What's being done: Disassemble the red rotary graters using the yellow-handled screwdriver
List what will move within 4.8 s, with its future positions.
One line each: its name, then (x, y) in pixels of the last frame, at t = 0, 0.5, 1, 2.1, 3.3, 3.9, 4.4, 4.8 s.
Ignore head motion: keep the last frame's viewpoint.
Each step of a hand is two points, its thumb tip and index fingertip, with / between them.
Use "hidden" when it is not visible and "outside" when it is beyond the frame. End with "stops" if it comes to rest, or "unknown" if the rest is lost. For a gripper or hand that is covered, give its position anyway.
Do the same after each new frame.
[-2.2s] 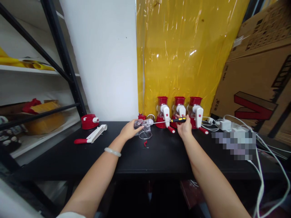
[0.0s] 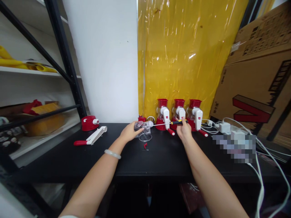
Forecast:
left hand: (143, 129)/(139, 122) (143, 128)/(139, 122) (143, 128)/(139, 122) (133, 123)/(132, 127) (135, 125)/(135, 125) stops
right hand: (183, 115)/(184, 119) (183, 117)/(183, 118) (180, 118)/(185, 117) (183, 116)/(185, 120) (184, 118)/(182, 120) (186, 121)/(184, 120) (181, 117)/(183, 120) (183, 119)/(183, 120)

